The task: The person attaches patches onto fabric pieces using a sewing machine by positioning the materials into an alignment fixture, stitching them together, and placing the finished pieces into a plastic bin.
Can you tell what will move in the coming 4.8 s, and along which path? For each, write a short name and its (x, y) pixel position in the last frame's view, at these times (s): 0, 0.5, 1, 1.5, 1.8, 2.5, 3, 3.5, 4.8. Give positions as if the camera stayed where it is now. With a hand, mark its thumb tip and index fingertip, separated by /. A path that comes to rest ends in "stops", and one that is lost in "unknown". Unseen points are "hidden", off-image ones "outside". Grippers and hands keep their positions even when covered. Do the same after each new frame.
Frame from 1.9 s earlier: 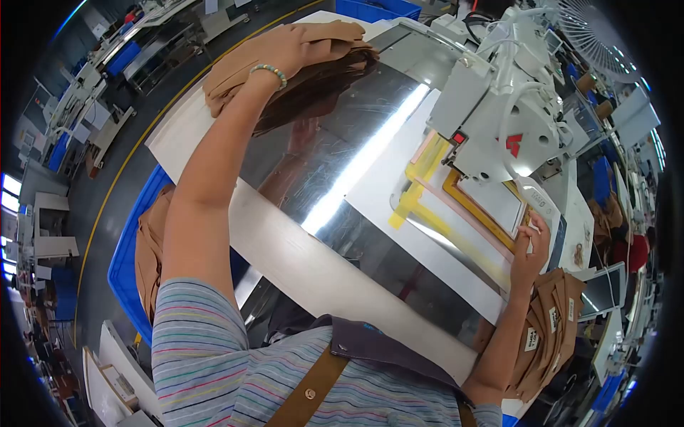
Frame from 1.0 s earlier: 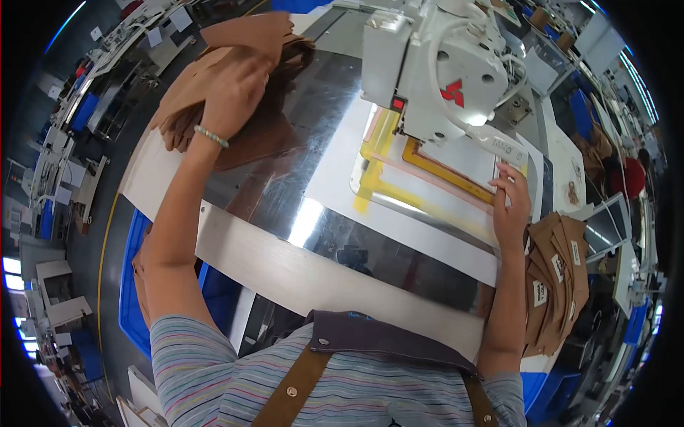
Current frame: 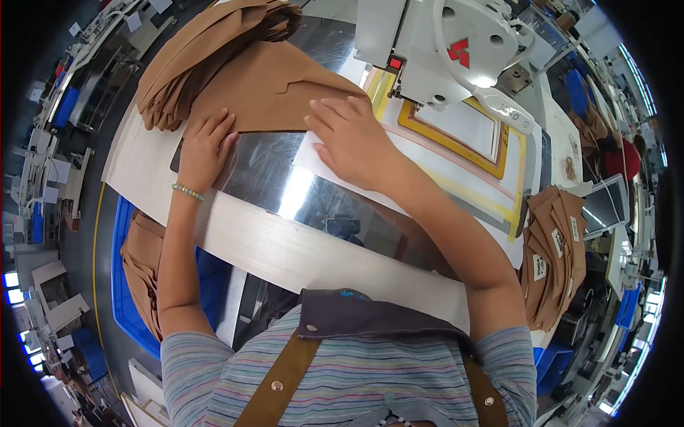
stack of brown fabric panels: (142, 267) (142, 267) (158, 256) (159, 254) (154, 260) (155, 260) (158, 259) (158, 256) (164, 253)
left hand: (230, 134)/(231, 114) (200, 158)/(191, 142) (140, 288)/(140, 296) (131, 276)/(127, 280) (155, 236)/(137, 233) (124, 270)/(114, 270) (170, 309)/(147, 292) (152, 301)/(138, 285) (136, 260)/(124, 258)
right hand: (319, 148)/(317, 111) (350, 146)/(342, 118) (354, 142)/(345, 116) stops

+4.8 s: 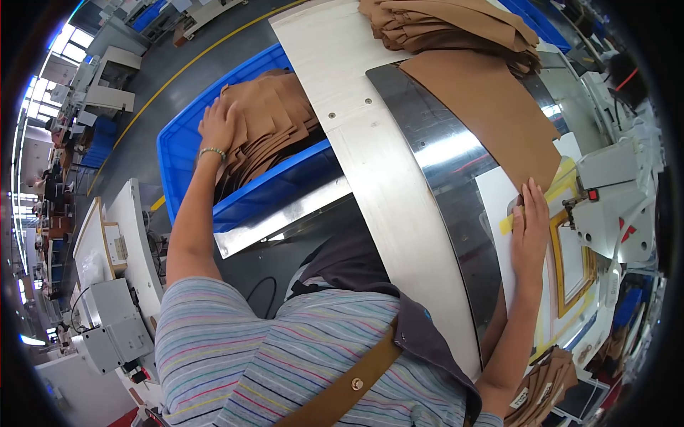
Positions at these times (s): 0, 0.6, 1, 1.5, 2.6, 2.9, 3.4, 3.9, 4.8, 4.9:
large brown fabric panel: (486, 107) (486, 107) (486, 107) (486, 107) (527, 147) (552, 211) (566, 259) (566, 259) (562, 254) (563, 253)
stack of brown fabric panels: (265, 126) (243, 140) (251, 132) (276, 131) (333, 123) stops
left hand: (236, 108)/(224, 96) (285, 111)/(268, 92) (215, 101)/(206, 93) (262, 89)/(248, 67) (473, 102)/(480, 103) (517, 153)/(530, 158) (535, 199)/(548, 206) (526, 209)/(548, 203) (516, 209)/(540, 201) (515, 210)/(541, 199)
right hand: (521, 209)/(527, 185) (520, 211)/(525, 187) (521, 210)/(526, 188) (519, 212)/(530, 192) (544, 244)/(545, 246) (551, 303)/(555, 299) (551, 344)/(560, 339) stops

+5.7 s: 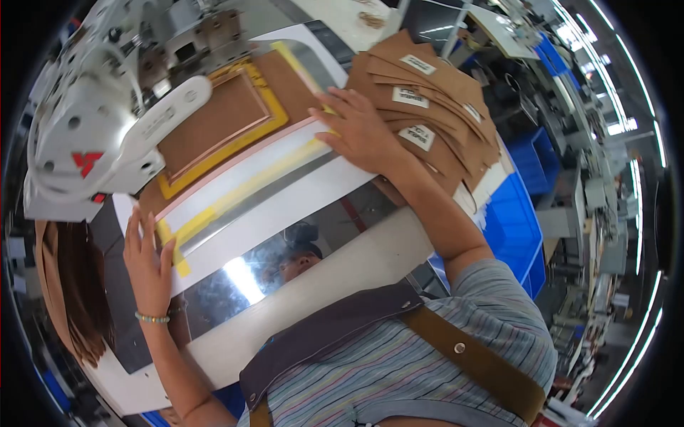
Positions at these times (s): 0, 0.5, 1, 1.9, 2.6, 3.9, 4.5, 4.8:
brown patch with white label: (418, 64) (410, 57) (350, 37) (207, 133) (206, 131) (209, 128) (220, 158) (227, 170)
left hand: (166, 242)/(150, 212) (165, 240)/(149, 211) (141, 245)/(130, 213) (165, 178)/(171, 157) (164, 157)/(166, 139) (148, 155)/(149, 134) (134, 195)/(135, 184) (146, 214)/(144, 199)
right hand: (322, 136)/(317, 110) (417, 49)/(417, 44) (359, 29)/(361, 27) (206, 126)/(200, 126) (201, 158)/(179, 170) (192, 157)/(177, 165) (194, 160)/(181, 166) (197, 174)/(185, 176)

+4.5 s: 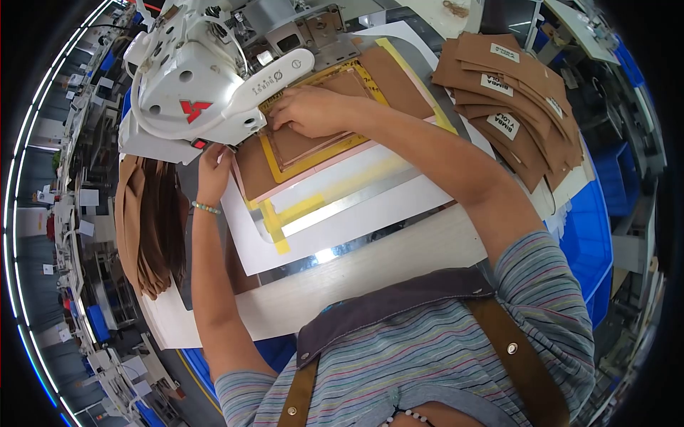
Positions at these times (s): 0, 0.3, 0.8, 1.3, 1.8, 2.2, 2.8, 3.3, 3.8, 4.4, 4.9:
brown patch with white label: (317, 126) (324, 137) (328, 141) (321, 141) (310, 148) (293, 157) (262, 171) (239, 186) (233, 195) (229, 193) (226, 185)
left hand: (230, 150)/(231, 142) (242, 166)/(241, 154) (274, 183)/(279, 161) (290, 174)/(292, 146) (291, 174)/(290, 146) (293, 172)/(294, 148) (295, 174)/(295, 149) (280, 175)/(280, 151) (252, 201)/(253, 176) (280, 212)/(279, 181) (278, 202)/(276, 173)
right hand: (293, 124)/(280, 128) (296, 136)/(283, 137) (377, 112)/(362, 102) (376, 114)/(358, 101) (371, 114)/(349, 104) (351, 122)/(333, 114) (323, 138)/(307, 128) (299, 155)/(286, 147) (311, 168)/(295, 160) (315, 193)/(287, 192) (308, 191)/(285, 189)

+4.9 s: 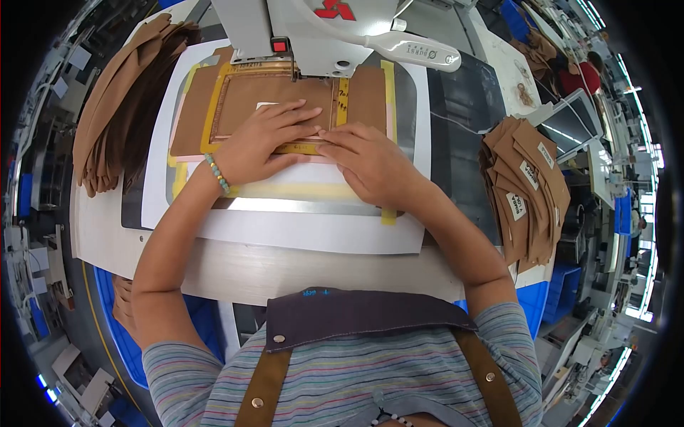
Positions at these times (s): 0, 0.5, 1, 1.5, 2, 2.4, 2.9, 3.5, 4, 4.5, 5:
large brown fabric panel: (276, 107) (276, 107) (276, 107) (276, 107) (276, 107) (357, 89) (384, 90) (108, 212) (148, 314) (148, 321) (138, 304)
brown patch with white label: (275, 108) (280, 85) (287, 68) (292, 76) (292, 76) (292, 76) (386, 85) (105, 219) (149, 332) (149, 339) hidden
translucent plastic sheet: (299, 186) (299, 186) (299, 186) (299, 186) (299, 186) (366, 146) (395, 150) (342, 160) (340, 174) (346, 167) (392, 150)
left hand: (300, 158)/(317, 129) (307, 128)/(320, 103) (295, 99)/(305, 85) (207, 76)/(202, 62) (215, 79)/(214, 70) (267, 87)/(259, 60) (290, 74)/(282, 70) (73, 283)/(74, 294) (165, 372)/(164, 373) (150, 296)/(130, 289) (84, 245)/(79, 231)
right hand: (345, 166)/(325, 151) (355, 142)/(344, 122) (362, 135)/(353, 123) (384, 124)/(374, 111) (418, 142)/(409, 125) (362, 156)/(359, 137) (392, 167)/(385, 150) (392, 156)/(386, 150) (390, 158)/(385, 148) (391, 159)/(385, 150) (397, 161)/(396, 154)

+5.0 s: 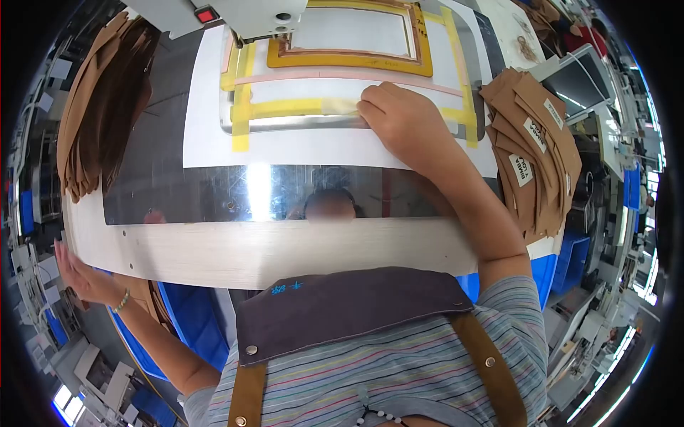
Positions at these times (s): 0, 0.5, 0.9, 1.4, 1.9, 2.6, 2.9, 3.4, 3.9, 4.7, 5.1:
translucent plastic sheet: (353, 107) (340, 108) (340, 19) (325, 29) (357, 36) (343, 30) (342, 30) (361, 31) (360, 32) (333, 29) (300, 33)
left hand: (69, 254)/(65, 241) (331, 111)/(331, 88) (275, 77)/(275, 69) (282, 103)/(270, 65) (284, 97)/(270, 63) (284, 99)/(271, 63) (283, 96)/(272, 61) (285, 98)/(272, 63) (284, 97)/(270, 63) (281, 97)/(272, 61) (271, 106)/(261, 69)
right hand: (372, 120)/(369, 112) (358, 110)/(355, 112) (377, 40)/(384, 44) (334, 47)/(336, 44) (368, 43)/(368, 41) (353, 49)/(339, 42) (346, 50)/(337, 44) (401, 54)/(396, 47) (410, 52)/(402, 47) (340, 19)/(333, 27) (333, 36)/(323, 35)

